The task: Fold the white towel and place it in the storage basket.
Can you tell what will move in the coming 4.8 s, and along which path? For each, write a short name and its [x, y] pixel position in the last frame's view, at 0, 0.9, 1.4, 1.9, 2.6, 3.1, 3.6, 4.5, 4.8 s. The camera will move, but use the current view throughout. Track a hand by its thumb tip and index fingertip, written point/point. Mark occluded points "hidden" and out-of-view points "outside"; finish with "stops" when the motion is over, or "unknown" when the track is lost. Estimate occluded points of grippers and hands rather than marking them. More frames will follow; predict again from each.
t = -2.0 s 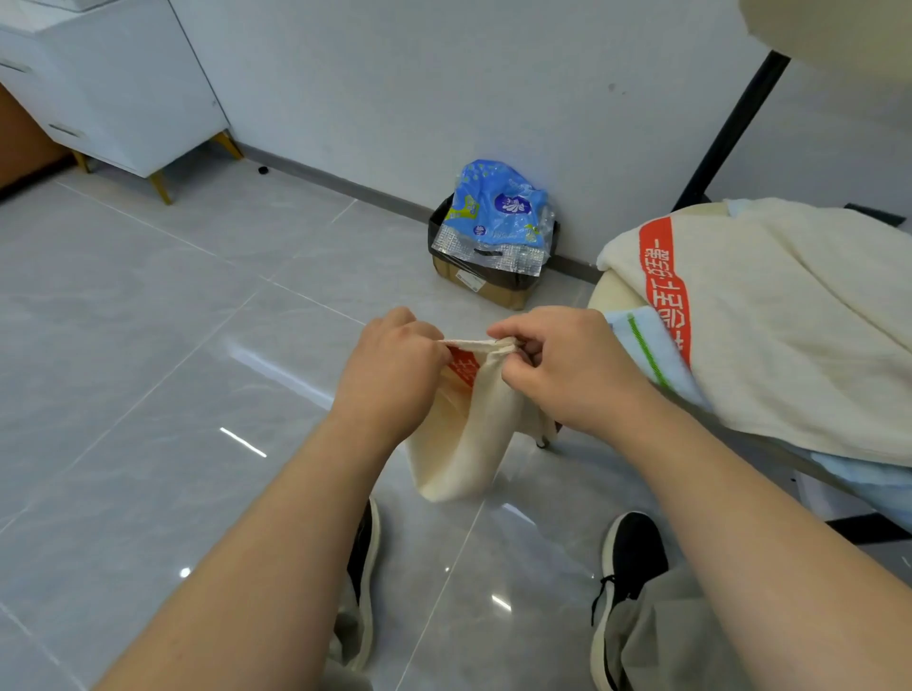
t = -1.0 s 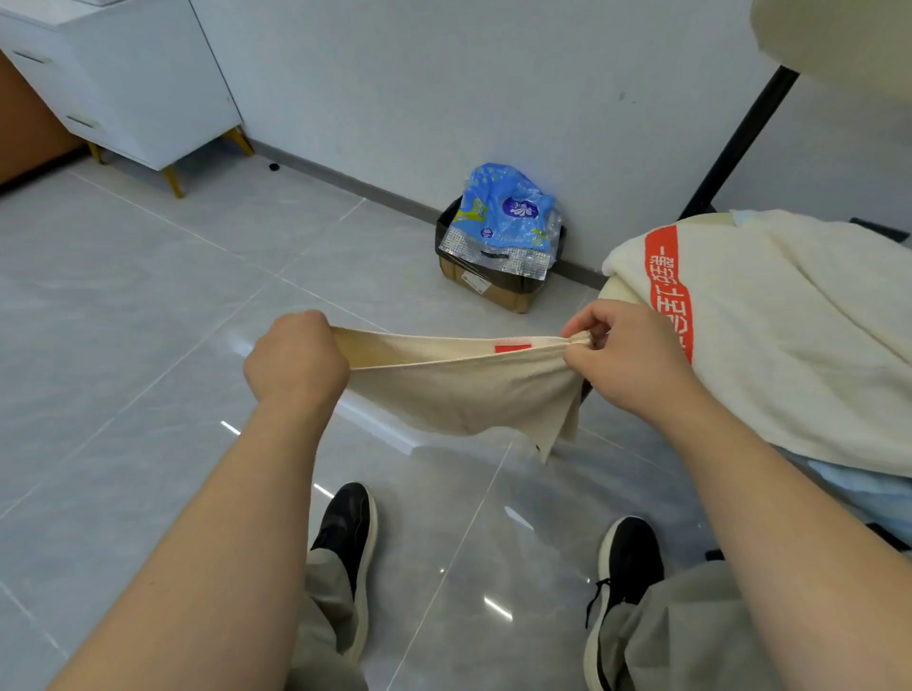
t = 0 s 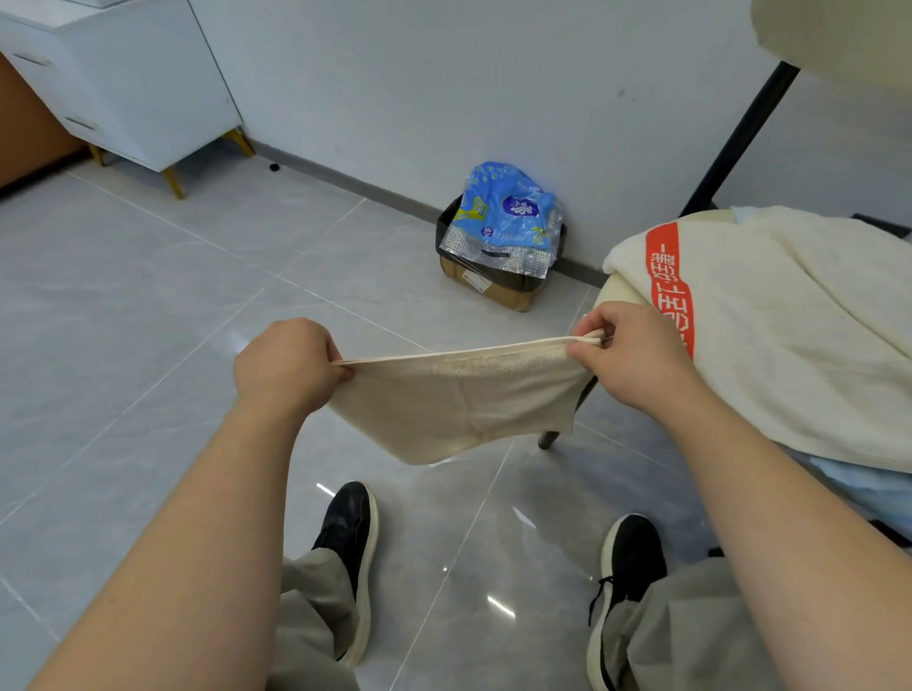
cream towel with red lettering: [456, 402] [453, 401] [508, 430] [464, 442] [479, 398] [475, 428] [497, 430] [494, 437] [485, 425]
left hand: [340, 365]/[330, 371] [302, 365]/[328, 366] [510, 359]/[517, 335] [485, 334]/[489, 338] [451, 317]/[427, 329] [420, 339]/[426, 342] [456, 377]/[474, 352] [504, 398]/[494, 371] [466, 363]/[488, 353]
right hand: [569, 344]/[574, 340] [570, 328]/[569, 327] [494, 348]/[519, 319] [497, 387]/[487, 374] [518, 376]/[527, 386] [524, 396]/[546, 407] [522, 380]/[536, 393] [507, 397]/[504, 399] [533, 391]/[541, 394]

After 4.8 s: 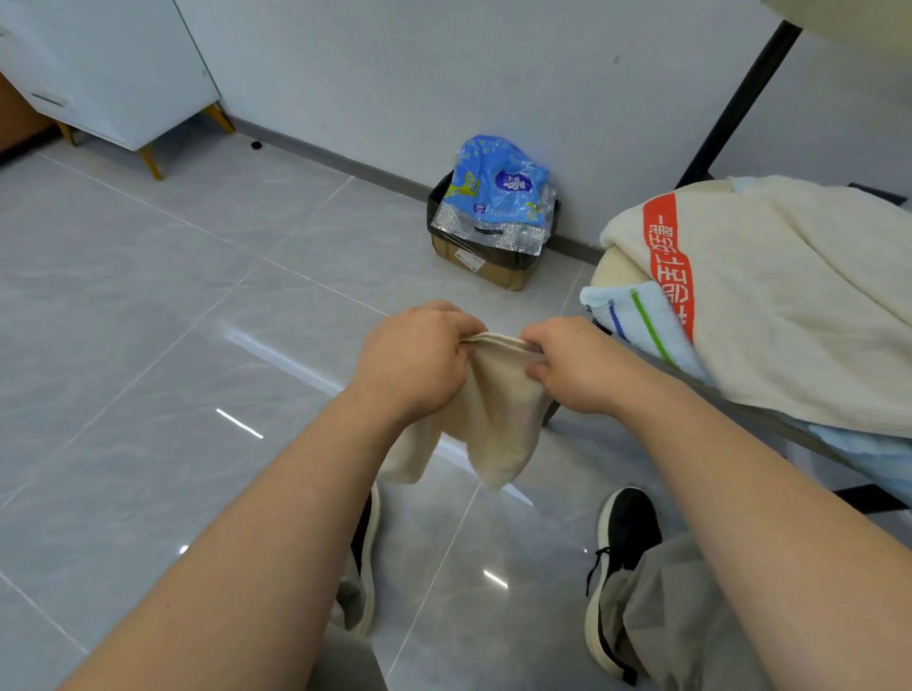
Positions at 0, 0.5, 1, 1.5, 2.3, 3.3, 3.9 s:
cream towel with red lettering: [484, 402] [468, 376] [446, 390] [475, 409] [480, 439] [474, 424] [492, 408]
left hand: [464, 339]/[486, 329] [446, 322]/[464, 316] [430, 323]/[409, 329] [334, 348]/[349, 350] [356, 370]/[397, 389] [475, 373]/[478, 374] [465, 377]/[459, 381]
right hand: [532, 366]/[541, 369] [559, 364]/[554, 369] [555, 346]/[559, 362] [604, 356]/[611, 372] [586, 428]/[554, 422] [568, 356]/[582, 406] [572, 354]/[588, 378]

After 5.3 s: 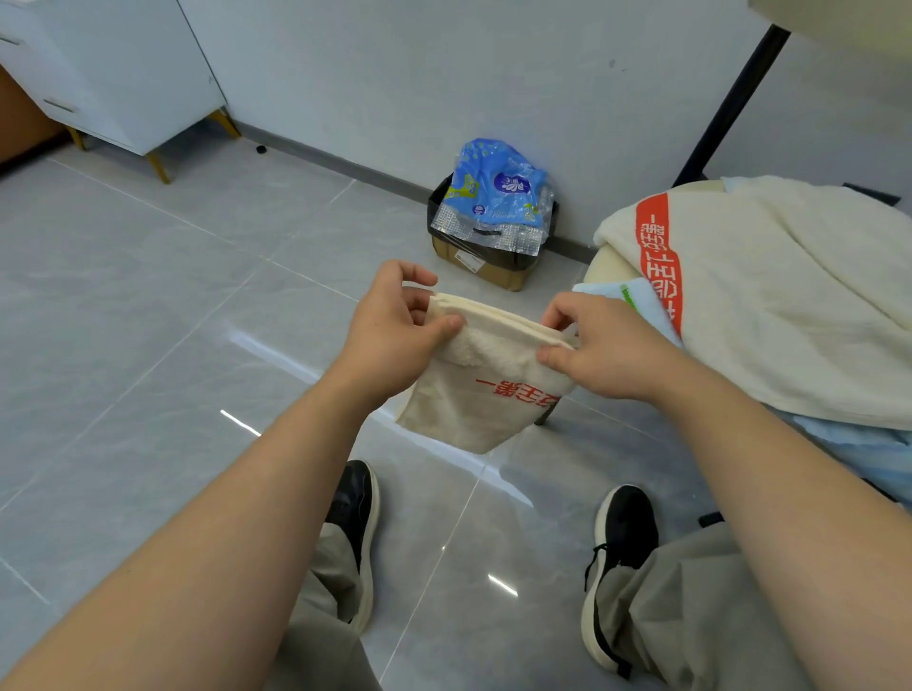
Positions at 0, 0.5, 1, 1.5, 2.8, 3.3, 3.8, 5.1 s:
cream towel with red lettering: [482, 375] [483, 403] [517, 355] [517, 320] [500, 299] [497, 325] [498, 328] [483, 364]
left hand: [458, 317]/[433, 282] [479, 375]/[477, 334] [452, 396]/[458, 382] [376, 306]/[384, 313] [348, 251]/[353, 269] [358, 279]/[377, 258] [364, 287]/[370, 261] [482, 415]/[496, 294]
right hand: [535, 353]/[540, 336] [504, 335]/[507, 323] [557, 269]/[557, 271] [675, 221]/[675, 243] [678, 230]/[667, 250] [668, 243]/[673, 237] [644, 263]/[626, 248] [505, 386]/[495, 308]

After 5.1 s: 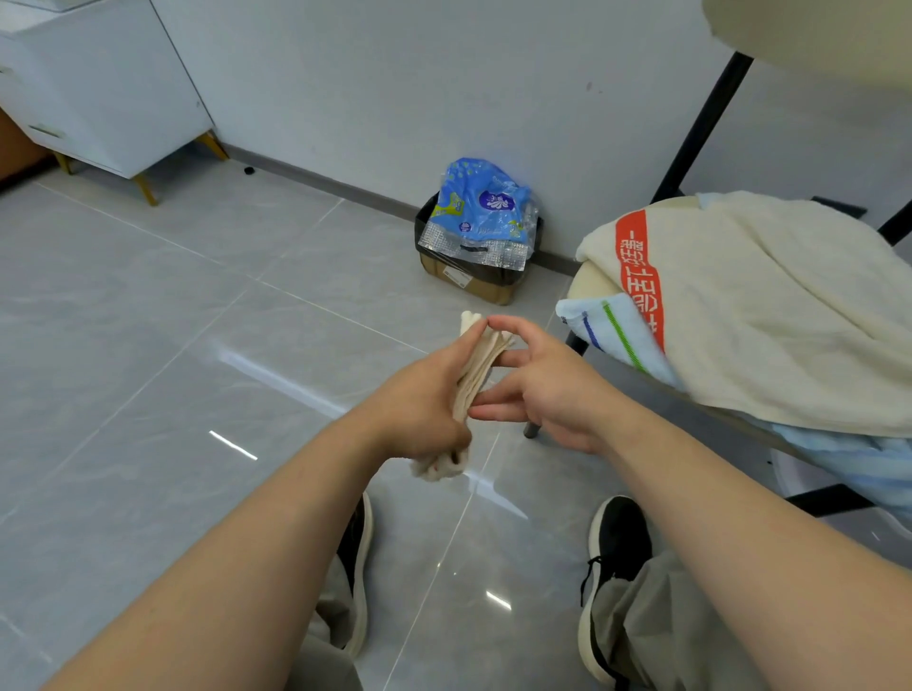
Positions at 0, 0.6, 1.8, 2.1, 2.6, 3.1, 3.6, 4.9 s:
cream towel with red lettering: [470, 382] [480, 434] [480, 397] [480, 402] [491, 393] [500, 372] [481, 390] outside
left hand: [470, 432]/[481, 313] [448, 412]/[480, 355] [423, 404]/[435, 390] [434, 436]/[450, 412] [433, 398]/[448, 390] [456, 333]/[458, 357] [437, 402]/[450, 345] outside
right hand: [492, 403]/[481, 326] [498, 425]/[508, 409] [491, 363]/[502, 360] [493, 362]/[499, 359] [509, 338]/[523, 341] [547, 301]/[541, 327] [533, 369]/[518, 375] outside

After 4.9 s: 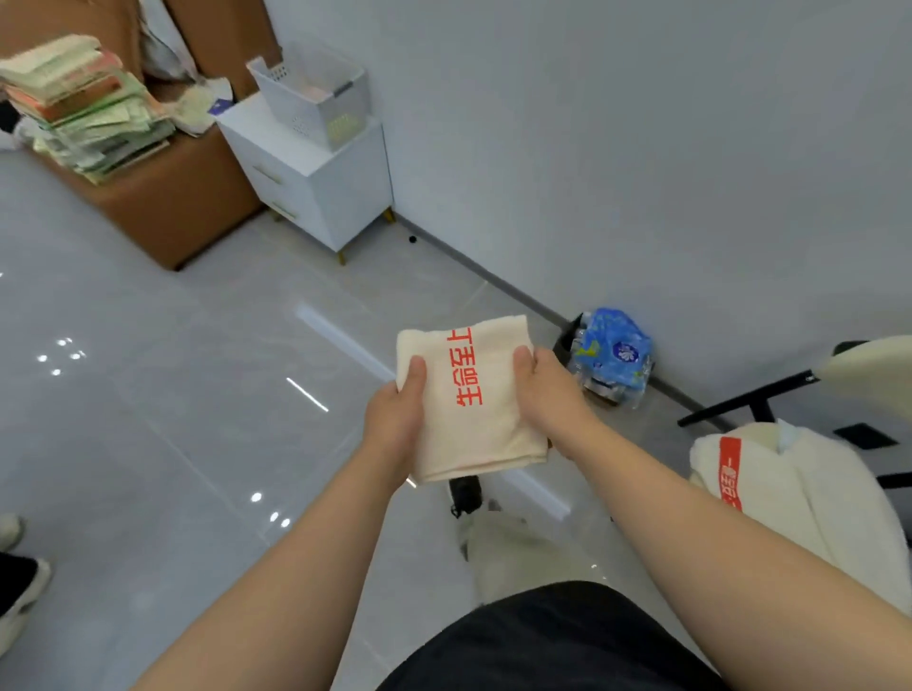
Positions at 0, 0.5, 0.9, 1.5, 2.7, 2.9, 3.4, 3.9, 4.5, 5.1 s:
cream towel with red lettering: [470, 399] [334, 169] [289, 92] [291, 46] [329, 118] [329, 119] [317, 69] [317, 69] hidden hidden
left hand: [422, 357]/[435, 388] [292, 121]/[303, 157] [252, 58]/[262, 58] [271, 34]/[288, 36] [309, 108]/[332, 97] [309, 112]/[332, 98] [283, 34]/[297, 41] [328, 8]/[338, 21] [443, 115]/[433, 113] [767, 352]/[758, 355]
right hand: [523, 344]/[517, 366] [372, 124]/[373, 153] [317, 64]/[330, 90] [301, 40]/[318, 49] [334, 123]/[353, 110] [335, 124]/[352, 109] [296, 40]/[303, 49] [345, 16]/[343, 23] [461, 117]/[455, 120] [816, 406]/[789, 393]

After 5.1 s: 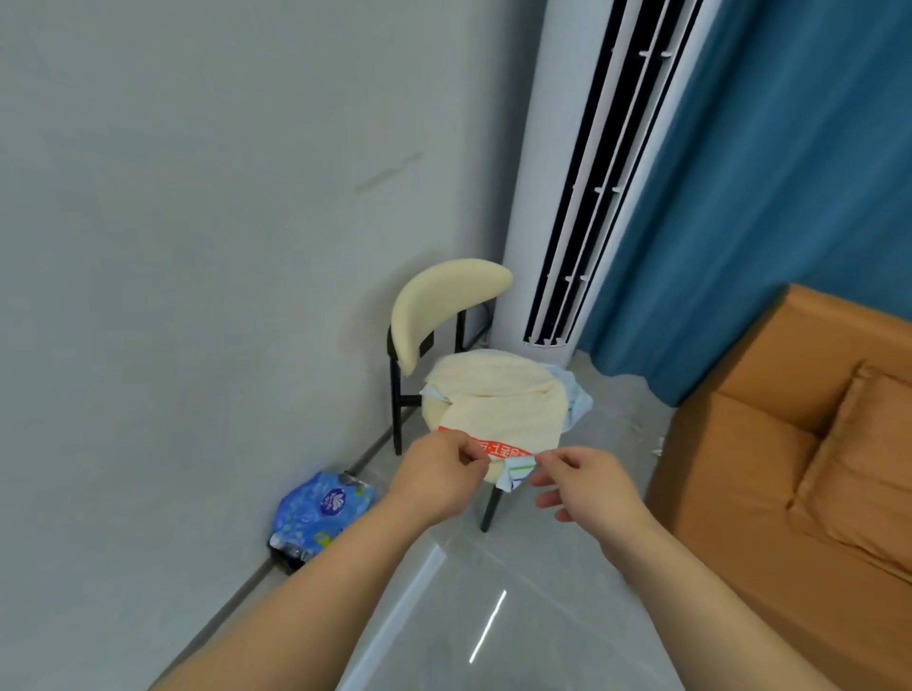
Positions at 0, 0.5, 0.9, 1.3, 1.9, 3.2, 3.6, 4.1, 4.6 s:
cream towel with red band: [494, 399] [494, 399] [494, 399] [494, 399] [494, 399] [529, 346] [533, 331] [529, 334] [564, 338]
left hand: [482, 460]/[483, 468] [561, 387]/[567, 390] [553, 370]/[557, 371] [563, 346]/[567, 344] [571, 391]/[568, 390] [579, 286]/[574, 288] [580, 311]/[581, 297] [566, 335]/[561, 336] [615, 310]/[611, 306]
right hand: [547, 453]/[532, 464] [611, 367]/[605, 375] [600, 344]/[596, 346] [596, 335]/[585, 334] [579, 368]/[572, 372] [576, 287]/[569, 275] [591, 271]/[602, 264] [601, 239]/[601, 242] [626, 274]/[633, 257]

